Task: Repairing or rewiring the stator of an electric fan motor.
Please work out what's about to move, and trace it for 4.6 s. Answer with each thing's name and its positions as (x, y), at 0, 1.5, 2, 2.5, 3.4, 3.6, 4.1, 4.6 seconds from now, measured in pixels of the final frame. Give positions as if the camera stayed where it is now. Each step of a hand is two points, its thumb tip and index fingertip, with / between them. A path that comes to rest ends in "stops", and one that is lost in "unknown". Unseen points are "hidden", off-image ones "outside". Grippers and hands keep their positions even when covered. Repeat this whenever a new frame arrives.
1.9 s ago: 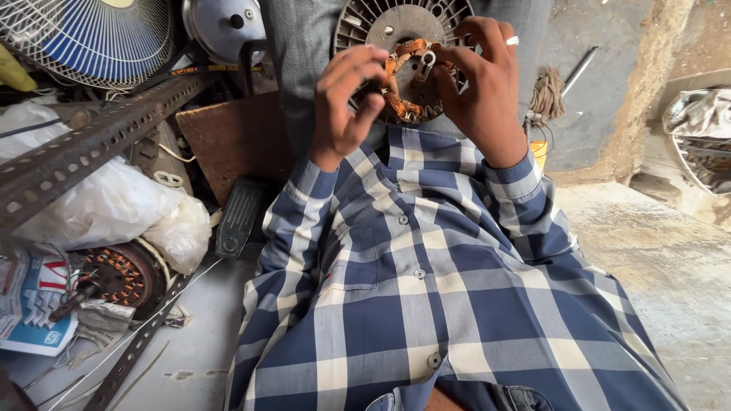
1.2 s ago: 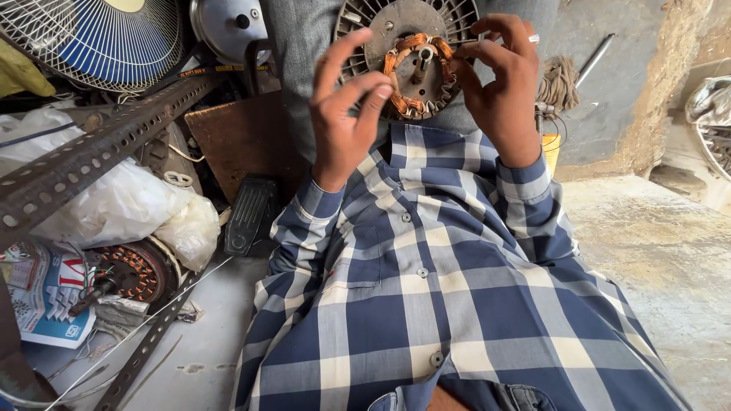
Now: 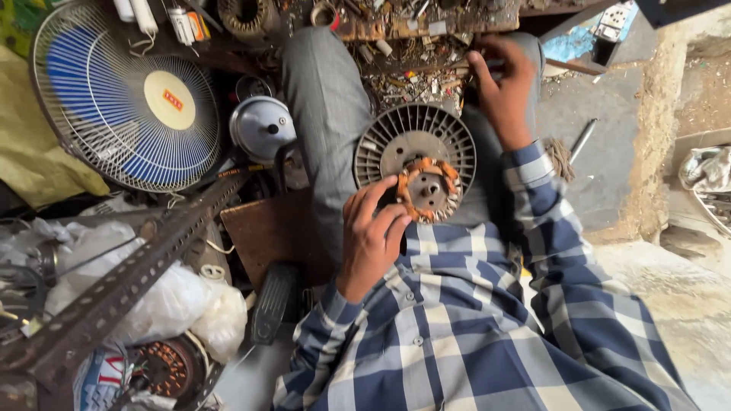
fan motor stator with copper windings: (428, 190) (424, 203) (416, 214) (413, 216) (399, 229) (399, 229) (401, 216) (415, 210)
orange-handled scissors: hidden outside (516, 65) (527, 246) (423, 252) (409, 281) (463, 232) (449, 247)
left hand: (409, 217)/(403, 210) (413, 194)/(401, 172) (402, 199)/(387, 178) (390, 199)/(374, 182) (416, 267)/(411, 254) (409, 293)/(403, 254) (379, 238)/(365, 216) (402, 237)/(393, 231)
right hand: (469, 59)/(478, 40) outside (533, 70)/(539, 60) (554, 229)/(551, 215) (424, 278)/(423, 235) (419, 295)/(407, 260) (462, 258)/(461, 245) (452, 256)/(452, 248)

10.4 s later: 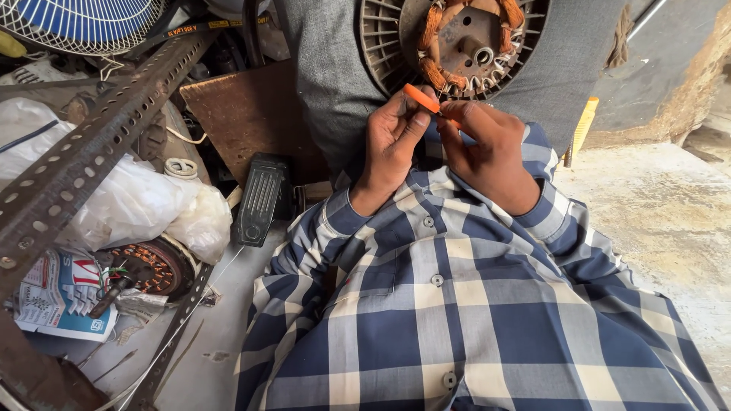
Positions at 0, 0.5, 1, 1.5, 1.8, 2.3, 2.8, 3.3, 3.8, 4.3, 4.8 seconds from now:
orange-handled scissors: (435, 108) (443, 104) (442, 111) (441, 110) (446, 103) (451, 104) (443, 112) stops
left hand: (428, 115)/(437, 105) (427, 117)/(433, 116) (425, 116)/(429, 120) (423, 116)/(429, 115) (425, 115)/(430, 118) (433, 118)/(435, 106) (429, 113)/(431, 112) (426, 113)/(432, 111) (427, 113)/(432, 112) (429, 112)/(434, 111) (431, 111)/(439, 104)
right hand: (442, 126)/(446, 114) (446, 120)/(453, 115) (444, 121)/(454, 117) (441, 123)/(449, 118) (446, 118)/(454, 115) (453, 114)/(462, 111) (441, 125)/(453, 118) (443, 123)/(449, 113) (446, 119)/(454, 115) (450, 117)/(460, 117) (449, 122)/(454, 115)

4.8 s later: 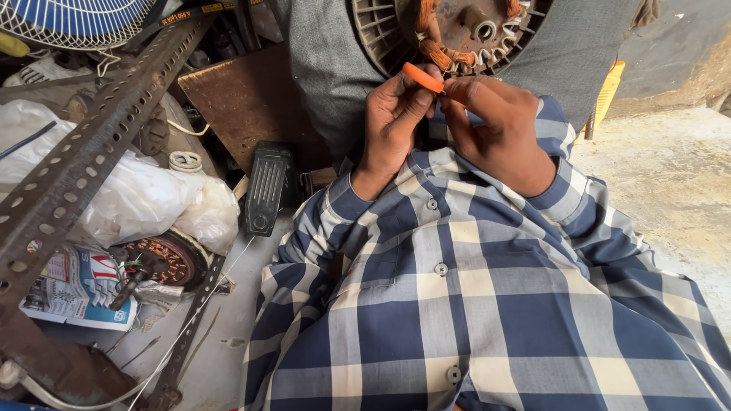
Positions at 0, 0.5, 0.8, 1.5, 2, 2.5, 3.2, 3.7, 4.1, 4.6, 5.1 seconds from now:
fan motor stator with copper windings: (472, 18) (471, 20) (472, 14) (472, 14) (444, 19) (435, 21) outside outside outside outside outside
orange-handled scissors: (440, 89) (446, 84) (464, 88) (620, 58) (638, 44) (606, 44) (564, 45) (507, 51) (503, 50) (477, 56) (475, 56)
left hand: (429, 92)/(438, 84) (429, 94)/(435, 97) (422, 96)/(426, 102) (406, 97)/(401, 101) (475, 68)/(478, 44) (438, 45)/(408, 33) (493, 83)/(467, 55) (493, 41)/(471, 25) (470, 46)/(460, 44) (464, 55)/(458, 51) (462, 58)/(457, 59)
right hand: (447, 104)/(450, 96) (445, 99)/(457, 94) (468, 99)/(477, 96) (598, 71)/(614, 74) (614, 61)/(629, 65) (586, 67)/(604, 62) (548, 76)/(561, 69) (501, 73)/(510, 63) (499, 68)/(507, 58) (477, 71)/(487, 55) (471, 76)/(487, 64)

